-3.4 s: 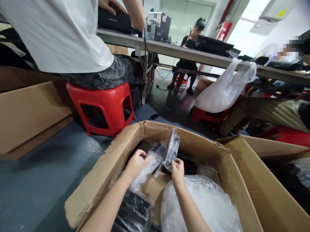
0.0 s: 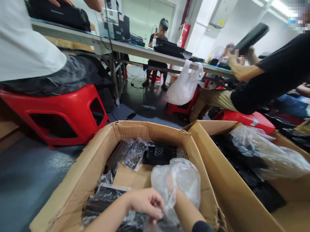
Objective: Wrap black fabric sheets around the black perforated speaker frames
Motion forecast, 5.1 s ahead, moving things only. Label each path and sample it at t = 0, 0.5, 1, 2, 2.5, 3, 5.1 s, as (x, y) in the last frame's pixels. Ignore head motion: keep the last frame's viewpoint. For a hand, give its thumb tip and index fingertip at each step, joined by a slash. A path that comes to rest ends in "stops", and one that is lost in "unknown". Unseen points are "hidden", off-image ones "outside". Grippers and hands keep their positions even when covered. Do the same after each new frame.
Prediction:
large translucent plastic bag: (175, 190) (168, 180) stops
black perforated speaker frame: (117, 155) (117, 155) (114, 148) (138, 159) (157, 152) (157, 155) hidden
clear plastic sleeve: (117, 155) (117, 155) (115, 143) (136, 158) (124, 166) (124, 189) hidden
black perforated speaker frame: (134, 155) (134, 155) (134, 155) (134, 155) (134, 155) (134, 155) (161, 152)
clear plastic sleeve: (134, 153) (134, 153) (134, 153) (134, 153) (134, 153) (134, 153) (123, 161)
left hand: (161, 214)/(165, 214) (114, 165)/(114, 156) (104, 149)/(108, 149) (119, 144)/(123, 147) (114, 157)/(114, 159) (122, 164)/(124, 165) (113, 153)/(108, 158)

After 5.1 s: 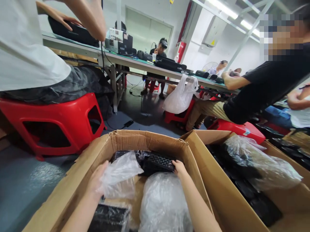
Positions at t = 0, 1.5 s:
large translucent plastic bag: (166, 203) (174, 215)
left hand: (110, 166)/(105, 170) outside
right hand: (170, 158)/(168, 160) (170, 214)/(165, 217)

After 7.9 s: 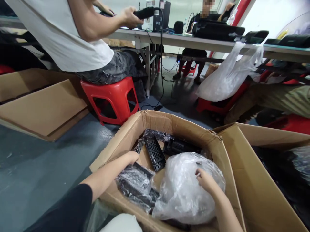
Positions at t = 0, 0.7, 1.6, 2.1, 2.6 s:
black perforated speaker frame: (140, 155) (161, 163) (160, 172) (169, 167) (170, 166)
clear plastic sleeve: (139, 154) (160, 163) (162, 172) (167, 162) (170, 165)
right hand: (200, 177)/(194, 175) (177, 163)/(175, 159) (171, 180)/(172, 158) (182, 162)/(182, 159) (196, 160)/(189, 153)

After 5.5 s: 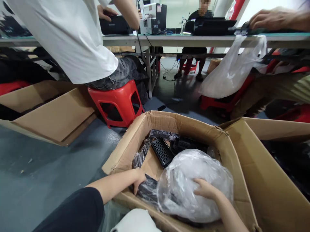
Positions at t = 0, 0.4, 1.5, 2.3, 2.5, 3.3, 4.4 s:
large translucent plastic bag: (195, 186) (205, 183) stops
black perforated speaker frame: (148, 189) (149, 188) (162, 175) (163, 189) (166, 185) (167, 186) (172, 172)
clear plastic sleeve: (148, 189) (149, 188) (163, 170) (157, 181) (163, 184) (162, 186) (163, 166)
left hand: (144, 195)/(147, 187) (138, 187)/(143, 184) (154, 182)/(155, 180) (151, 164)/(151, 164) (143, 189)/(146, 187) (156, 173)/(159, 169) (161, 151)/(158, 155)
right hand: (195, 191)/(191, 183) (195, 176)/(196, 167) (163, 181)/(163, 165) (174, 193)/(168, 180) (175, 176)/(173, 174) (172, 189)/(174, 187) (191, 168)/(189, 166)

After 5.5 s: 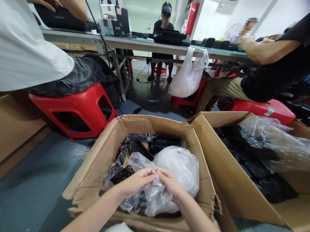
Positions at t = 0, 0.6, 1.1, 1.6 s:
black speaker frame in plastic sleeve: (118, 162) (118, 163) (118, 163) (122, 187)
right hand: (155, 173)/(150, 173) (172, 169)/(173, 171) (176, 172)/(171, 168) (137, 197)/(136, 186)

